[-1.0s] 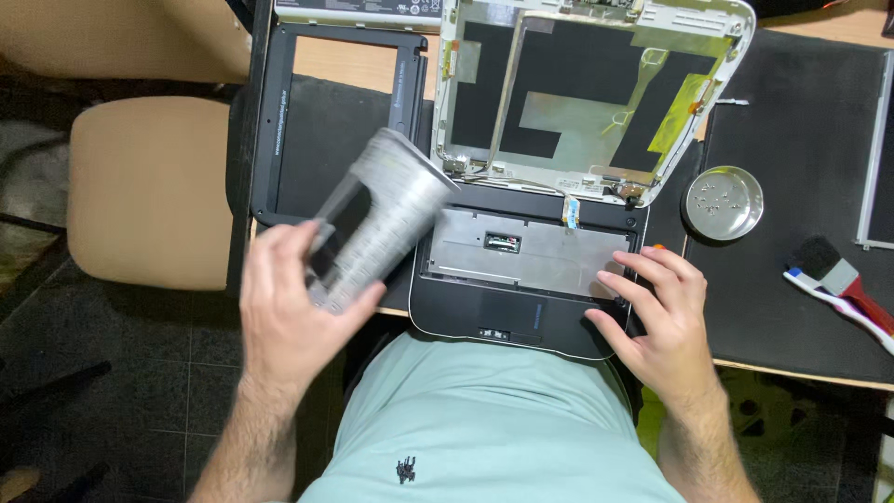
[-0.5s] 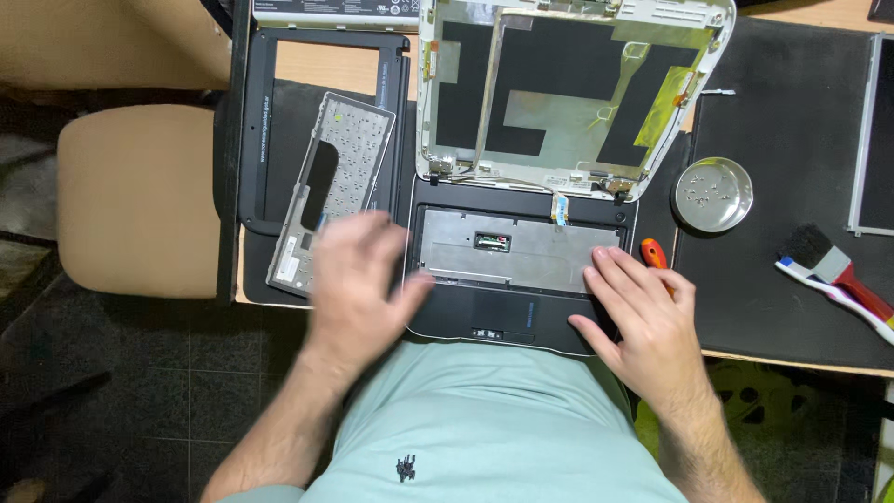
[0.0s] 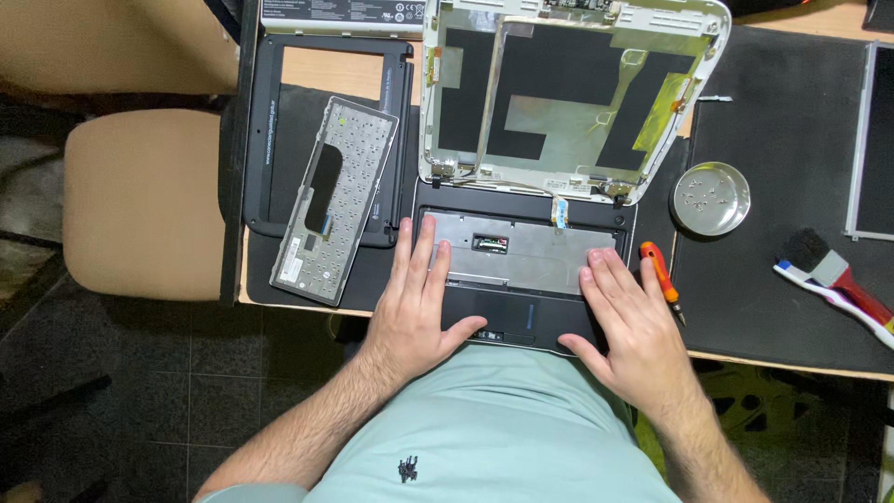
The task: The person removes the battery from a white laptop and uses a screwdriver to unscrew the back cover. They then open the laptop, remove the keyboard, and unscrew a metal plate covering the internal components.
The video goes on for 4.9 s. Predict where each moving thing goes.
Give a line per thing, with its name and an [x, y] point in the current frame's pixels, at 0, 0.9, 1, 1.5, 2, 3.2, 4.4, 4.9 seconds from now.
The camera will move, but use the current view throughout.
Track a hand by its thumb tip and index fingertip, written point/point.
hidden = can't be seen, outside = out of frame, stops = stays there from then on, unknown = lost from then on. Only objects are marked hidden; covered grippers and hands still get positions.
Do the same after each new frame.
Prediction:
orange-handled screwdriver: [662, 277] [662, 277] [662, 277] [662, 277] [676, 273] [681, 263] [679, 286] [679, 286]
left hand: [491, 319]/[449, 244] [520, 269]/[513, 222] [521, 268]/[516, 223] [531, 244]/[508, 227] [450, 250]/[457, 216] [473, 260]/[460, 217] [500, 288]/[474, 223] [512, 289]/[498, 255]
right hand: [557, 334]/[578, 271] [547, 300]/[564, 263] [547, 301]/[564, 264] [548, 305]/[567, 269] [661, 280]/[675, 267] [646, 245]/[680, 261] [673, 276]/[701, 276] [682, 277]/[706, 276]

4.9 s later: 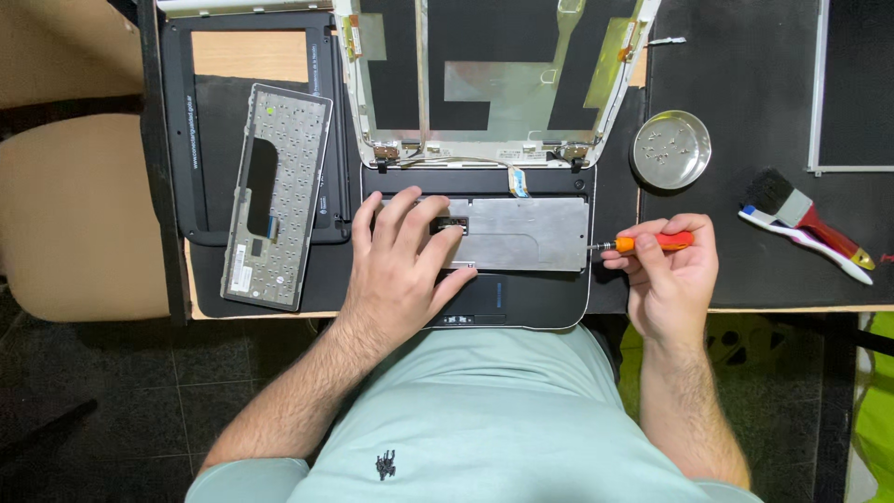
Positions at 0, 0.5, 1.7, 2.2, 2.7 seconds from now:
orange-handled screwdriver: [644, 245] [668, 244] [668, 230] stops
left hand: [476, 267]/[456, 234] [472, 280]/[454, 231] [401, 278]/[357, 221] [412, 268]/[358, 220] [421, 276]/[361, 228]
right hand: [649, 233]/[673, 229] [669, 227]/[711, 223] [570, 243]/[581, 190] stops

